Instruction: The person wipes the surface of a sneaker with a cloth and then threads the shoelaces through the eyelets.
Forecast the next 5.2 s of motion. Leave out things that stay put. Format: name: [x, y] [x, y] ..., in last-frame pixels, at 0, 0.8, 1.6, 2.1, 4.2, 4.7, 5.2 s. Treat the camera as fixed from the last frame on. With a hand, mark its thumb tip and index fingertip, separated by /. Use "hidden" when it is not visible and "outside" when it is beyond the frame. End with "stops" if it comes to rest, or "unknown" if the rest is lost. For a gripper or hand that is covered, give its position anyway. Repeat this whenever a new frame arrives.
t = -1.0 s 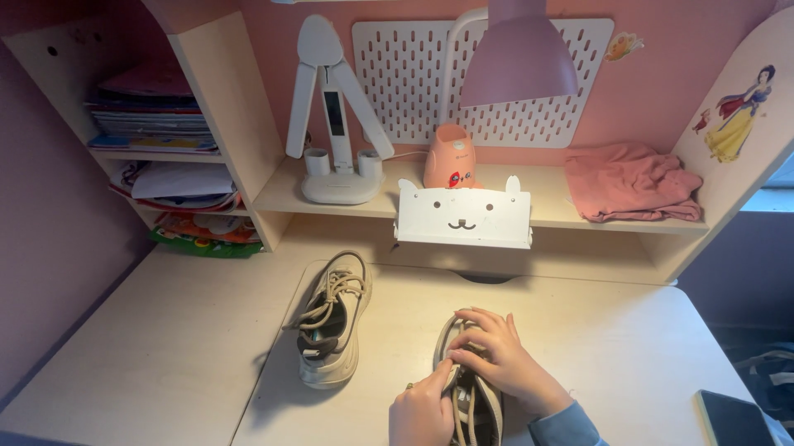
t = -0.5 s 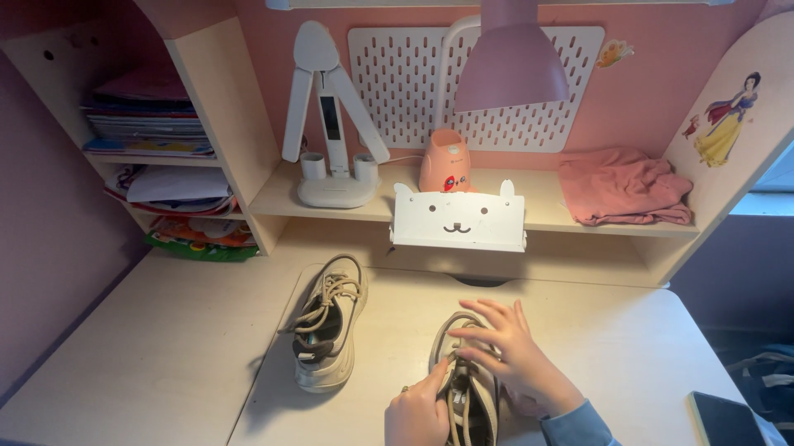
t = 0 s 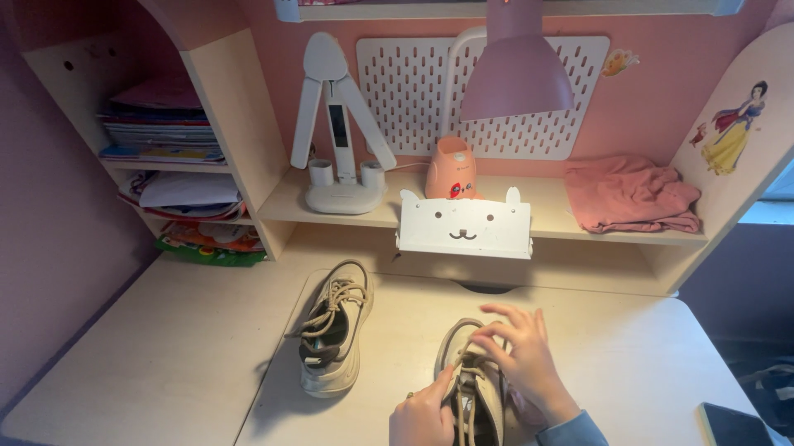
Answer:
beige shoelace: [466, 372] [470, 357] [500, 342] [472, 374] [466, 381] [472, 389] [476, 384]
left hand: [436, 414]/[450, 367] [438, 414]/[451, 366] [438, 414]/[450, 369] [438, 414]/[452, 366] [465, 438]/[467, 420] [445, 425]/[471, 384] [470, 391]/[473, 384]
right hand: [476, 340]/[474, 344] [482, 329]/[485, 336] [545, 303]/[545, 312] [461, 368]/[457, 374] [479, 412]/[486, 366] [489, 409]/[479, 373] [489, 394]/[487, 370]

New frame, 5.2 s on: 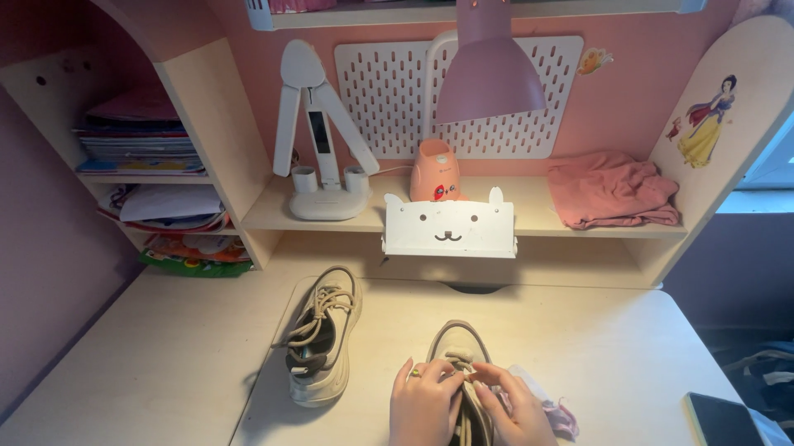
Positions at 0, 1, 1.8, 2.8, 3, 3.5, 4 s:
beige shoelace: [465, 382] [468, 372] [463, 372] [464, 375] [475, 365] stops
left hand: [459, 389]/[462, 382] [464, 390]/[463, 387] [448, 384]/[447, 360] stops
right hand: [478, 392]/[475, 367] [488, 368]/[482, 368] [478, 373]/[476, 370] [474, 376]/[481, 377] [510, 351]/[513, 355] [481, 373]/[497, 371] [483, 369]/[486, 365]

